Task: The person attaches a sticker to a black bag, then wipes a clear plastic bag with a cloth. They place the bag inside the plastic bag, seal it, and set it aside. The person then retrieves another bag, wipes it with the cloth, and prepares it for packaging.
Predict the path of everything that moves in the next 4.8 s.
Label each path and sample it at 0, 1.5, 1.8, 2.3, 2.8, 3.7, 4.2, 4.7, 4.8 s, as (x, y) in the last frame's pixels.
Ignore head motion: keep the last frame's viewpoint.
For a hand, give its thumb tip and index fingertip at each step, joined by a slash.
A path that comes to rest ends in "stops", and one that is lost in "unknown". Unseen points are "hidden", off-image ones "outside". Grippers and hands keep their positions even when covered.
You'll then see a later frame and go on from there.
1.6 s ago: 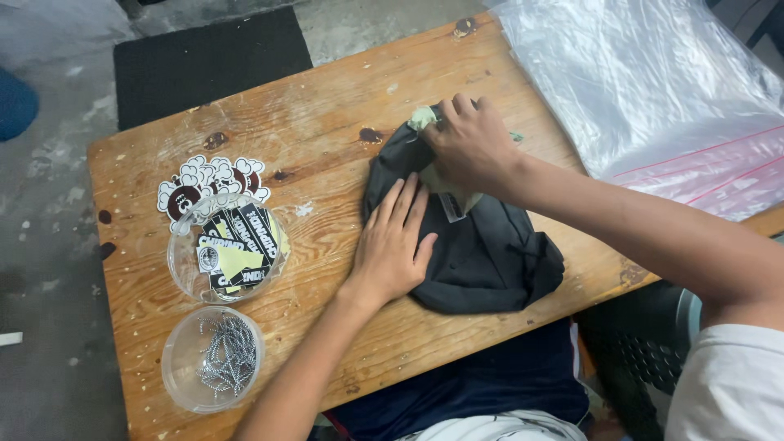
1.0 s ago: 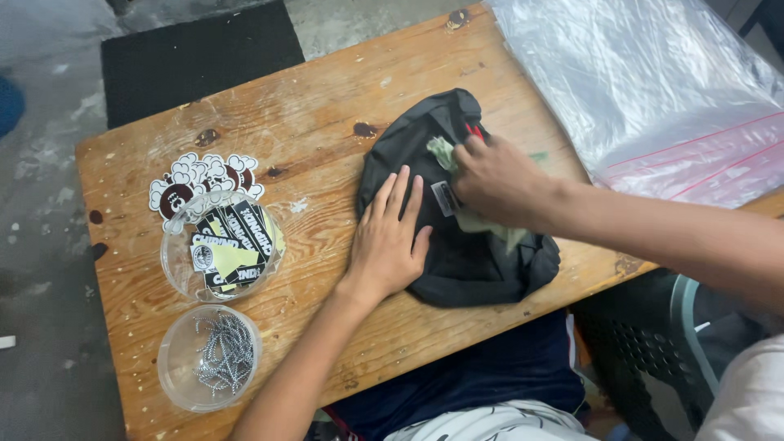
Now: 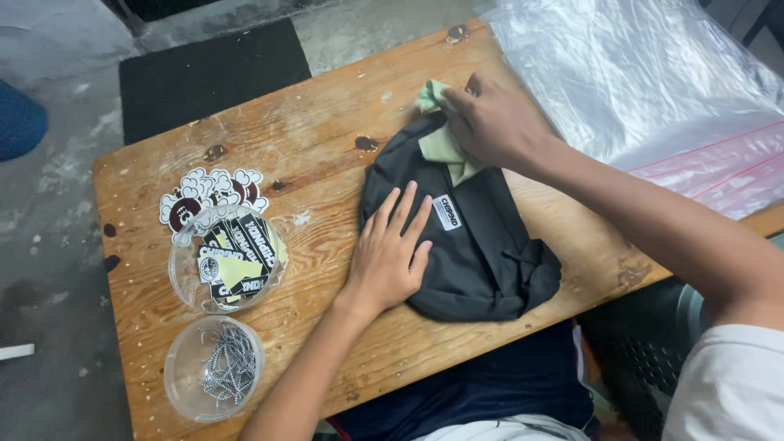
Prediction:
black fabric bag with white label: (456, 227) (441, 211) (447, 214) (453, 220) (456, 221) (457, 223) (450, 222) (456, 219) (443, 208)
light green cloth: (443, 135) (523, 256) (546, 307) (462, 158) (470, 194) (454, 261) (480, 320) (468, 284) (488, 258)
left hand: (429, 245)/(431, 198) (458, 236)/(477, 199) (457, 238)/(476, 202) (455, 233)/(461, 205) (371, 182)/(361, 158) (362, 188)/(368, 193) (364, 191)/(367, 198) (416, 219)/(424, 198) (409, 216)/(413, 192)
right hand: (445, 110)/(446, 93) (528, 246)/(517, 228) (539, 304)/(543, 296) (462, 178)/(449, 145) (466, 180)/(459, 161) (431, 237)/(422, 219) (494, 326)/(491, 327) (473, 326)/(466, 293) (498, 291)/(483, 262)

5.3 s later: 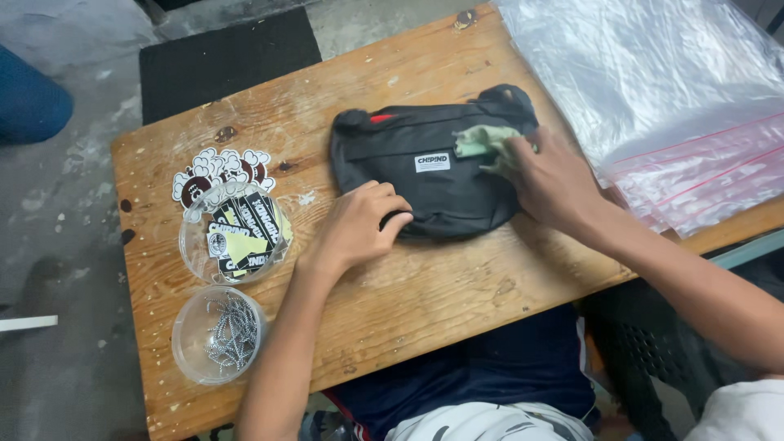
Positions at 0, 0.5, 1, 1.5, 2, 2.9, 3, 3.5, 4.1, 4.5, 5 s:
black fabric bag with white label: (431, 165) (445, 156) (441, 141) (439, 157) (450, 182) (444, 194) (447, 199) (443, 195) (456, 237) stops
light green cloth: (488, 145) (474, 226) (465, 195) (484, 187) (546, 150) (467, 69) (396, 123) (484, 131) (476, 187) (534, 250) (458, 220)
left hand: (408, 215)/(407, 216) (458, 217)/(456, 214) (438, 218)/(436, 220) (438, 215)/(449, 205) (347, 216)/(423, 192) (408, 193)/(398, 163) (411, 196)/(407, 176) (410, 199)/(410, 177) (427, 228)/(456, 199) (427, 232)/(456, 201) (407, 206)/(415, 165)
right hand: (511, 175)/(514, 148) (484, 259)/(483, 232) (460, 250)/(455, 206) (508, 237)/(482, 194) (541, 155)/(541, 136) (464, 89)/(468, 57) (413, 149)/(400, 120) (517, 176)/(502, 148) (496, 208)/(471, 181) (542, 287)/(528, 249) (475, 268)/(452, 234)

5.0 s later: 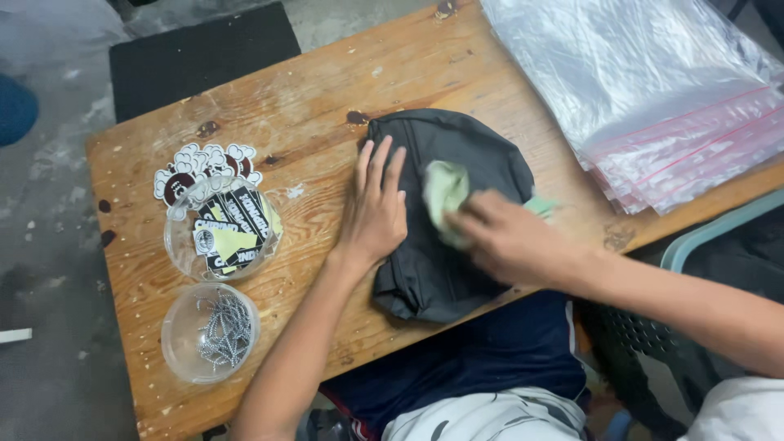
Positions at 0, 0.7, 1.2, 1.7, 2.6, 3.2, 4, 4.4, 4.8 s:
black fabric bag with white label: (447, 218) (455, 213) (452, 210) (460, 213) (459, 204) (452, 209) (459, 217) (452, 212) (456, 199)
light green cloth: (451, 202) (411, 151) (477, 208) (472, 143) (466, 326) (420, 227) (492, 169) (521, 239) (456, 315)
left hand: (399, 191)/(406, 150) (387, 199)/(377, 141) (411, 193)/(420, 150) (438, 207)/(433, 163) (403, 199)/(423, 161) (380, 179)/(385, 142) (418, 200)/(446, 182) (412, 198)/(438, 180) (405, 198)/(434, 179)
right hand: (469, 248)/(446, 216) (418, 201)/(408, 185) (491, 217)/(483, 203) (466, 148)/(459, 132) (482, 339)/(454, 318) (442, 235)/(423, 214) (520, 200)/(507, 166) (537, 239)/(519, 213) (457, 323)/(439, 307)

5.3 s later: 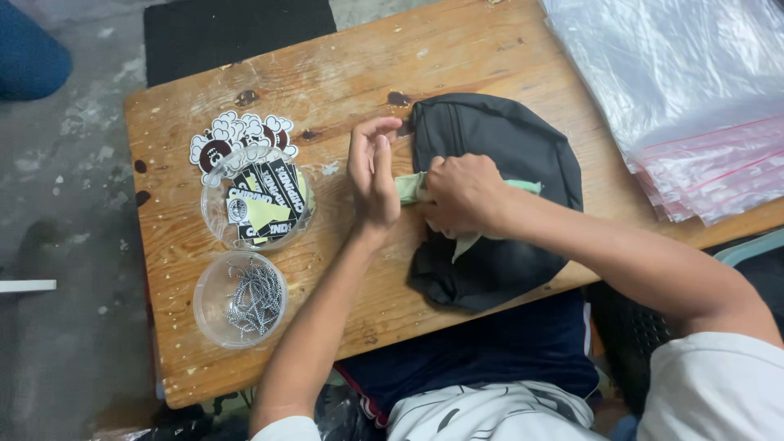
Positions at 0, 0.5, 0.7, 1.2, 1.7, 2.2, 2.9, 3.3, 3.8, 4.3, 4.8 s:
black fabric bag with white label: (494, 202) (477, 157) (482, 161) (465, 196) (462, 199) (468, 200) (455, 192) (453, 191) (470, 197) stops
light green cloth: (435, 198) (494, 141) (544, 117) (581, 178) (485, 203) (524, 121) (567, 302) (503, 265) (758, 53) (753, 60) hidden
left hand: (380, 136)/(394, 120) (362, 144)/(372, 130) (416, 148)/(423, 124) (468, 190)/(474, 151) (443, 187)/(443, 172) (446, 184)/(446, 169) (451, 180)/(448, 168) (451, 180)/(448, 168) (464, 183)/(468, 163) (424, 235)/(425, 209) (188, 301)/(200, 261)
right hand: (423, 207)/(446, 182) (473, 150)/(482, 141) (516, 127)/(512, 130) (567, 162)/(575, 125) (490, 213)/(470, 203) (466, 157)/(455, 139) (519, 291)/(507, 281) (503, 263)/(512, 257) outside (586, 107)/(593, 74) (284, 261)/(280, 250)

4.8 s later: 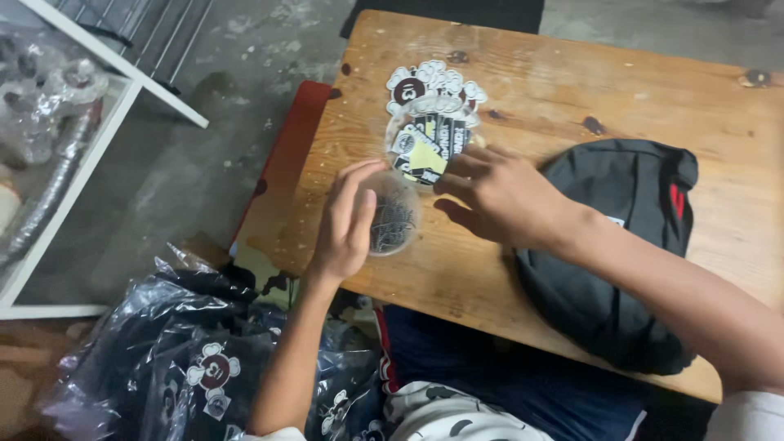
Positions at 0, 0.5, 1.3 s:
left hand: (369, 190)/(384, 166) (362, 186)/(382, 156) (402, 106)/(409, 99)
right hand: (442, 204)/(444, 193) (408, 186)/(404, 189) (425, 55)/(433, 56)

